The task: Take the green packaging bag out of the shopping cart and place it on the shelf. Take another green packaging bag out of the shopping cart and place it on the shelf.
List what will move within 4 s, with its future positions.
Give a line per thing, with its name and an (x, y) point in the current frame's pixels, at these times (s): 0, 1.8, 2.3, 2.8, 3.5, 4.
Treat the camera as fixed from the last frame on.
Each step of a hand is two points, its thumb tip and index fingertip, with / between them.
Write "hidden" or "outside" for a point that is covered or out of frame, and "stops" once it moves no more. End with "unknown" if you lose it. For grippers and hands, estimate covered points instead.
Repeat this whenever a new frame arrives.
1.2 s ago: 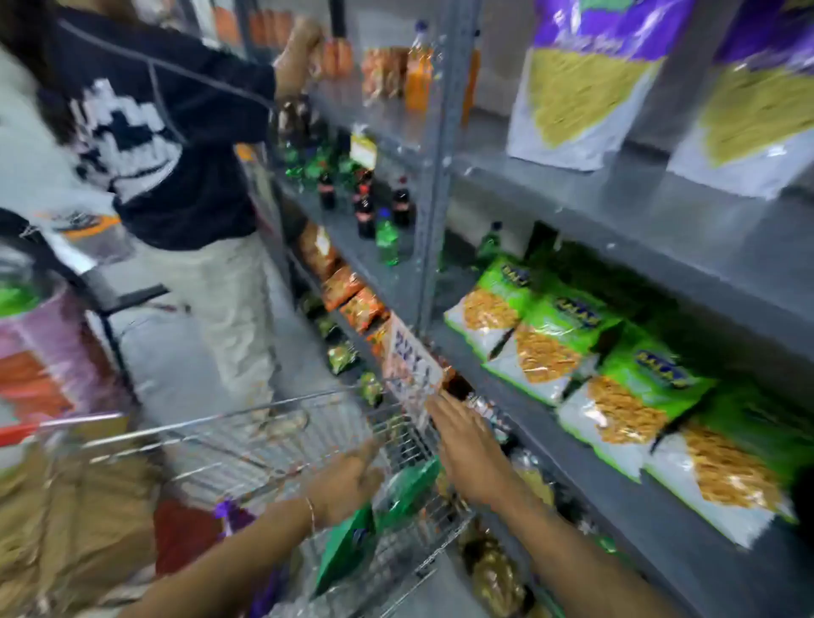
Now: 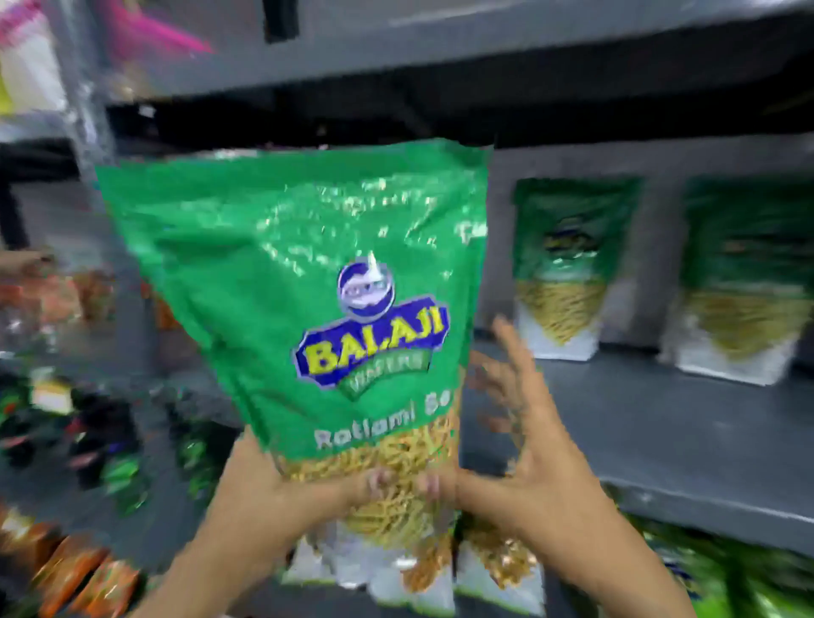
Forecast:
green Balaji Ratlami Sev bag: (343, 357) hidden hidden hidden (763, 300) (763, 300)
green Balaji Ratlami Sev bag: hidden outside outside outside (545, 290) (544, 282)
left hand: (384, 531)/(361, 429) outside outside outside (546, 371)/(515, 328) (541, 359)/(524, 326)
right hand: (419, 494)/(494, 312) outside outside (149, 520)/(151, 529) (548, 379)/(582, 323) (555, 366)/(589, 336)

